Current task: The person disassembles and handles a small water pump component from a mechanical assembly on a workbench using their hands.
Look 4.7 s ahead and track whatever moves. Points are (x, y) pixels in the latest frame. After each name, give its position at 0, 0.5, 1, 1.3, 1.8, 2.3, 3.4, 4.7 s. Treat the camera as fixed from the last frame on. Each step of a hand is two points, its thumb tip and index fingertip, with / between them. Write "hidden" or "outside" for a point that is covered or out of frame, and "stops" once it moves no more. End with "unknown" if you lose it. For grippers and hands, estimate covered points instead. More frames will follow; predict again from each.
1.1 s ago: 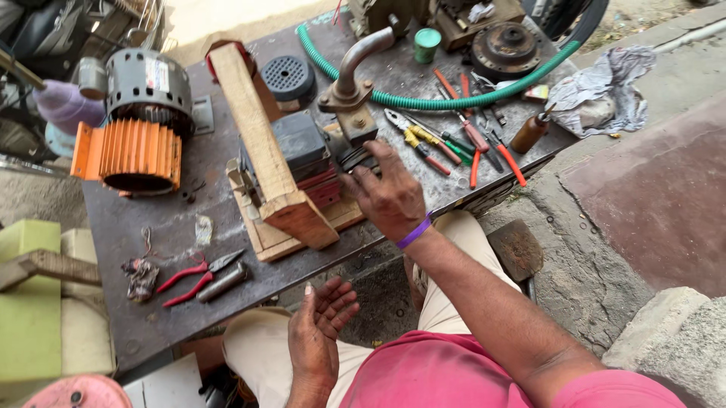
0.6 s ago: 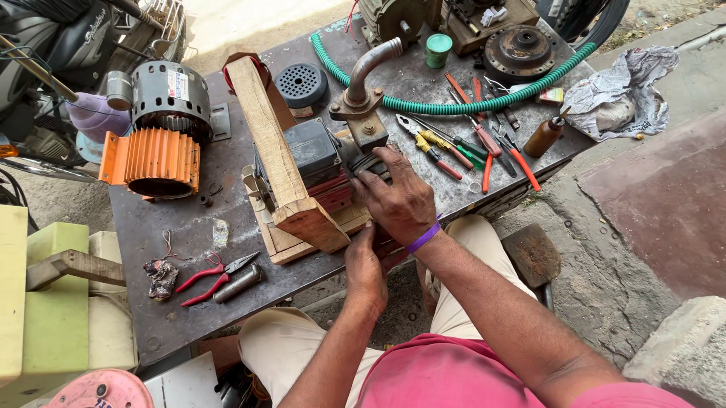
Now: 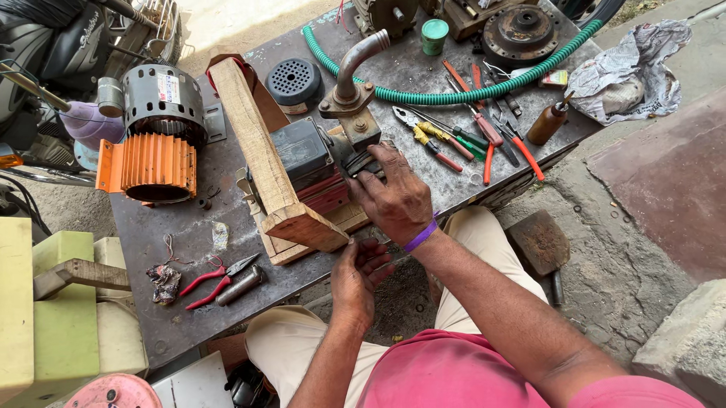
yellow and red handled pliers: (429, 134) (429, 134) (429, 134) (429, 134) (429, 134) (429, 134) (468, 153) (424, 148)
round metal pump cover with nozzle: (365, 167) (368, 166) (366, 164) (369, 164) (368, 165) (376, 173) (383, 169) (374, 170)
left hand: (350, 241)/(373, 244) (348, 246)/(373, 249) (349, 246)/(375, 249) (351, 247)/(377, 251) (351, 251)/(378, 256) (353, 253)/(378, 258) (400, 169)/(415, 156) (355, 174)/(364, 182)
right hand: (355, 185)/(365, 175) (357, 186)/(365, 175) (354, 186)/(364, 173) (357, 185)/(367, 174) (356, 182)/(368, 173) (390, 155)/(401, 149) (472, 186)/(470, 166) (406, 154)/(391, 162)

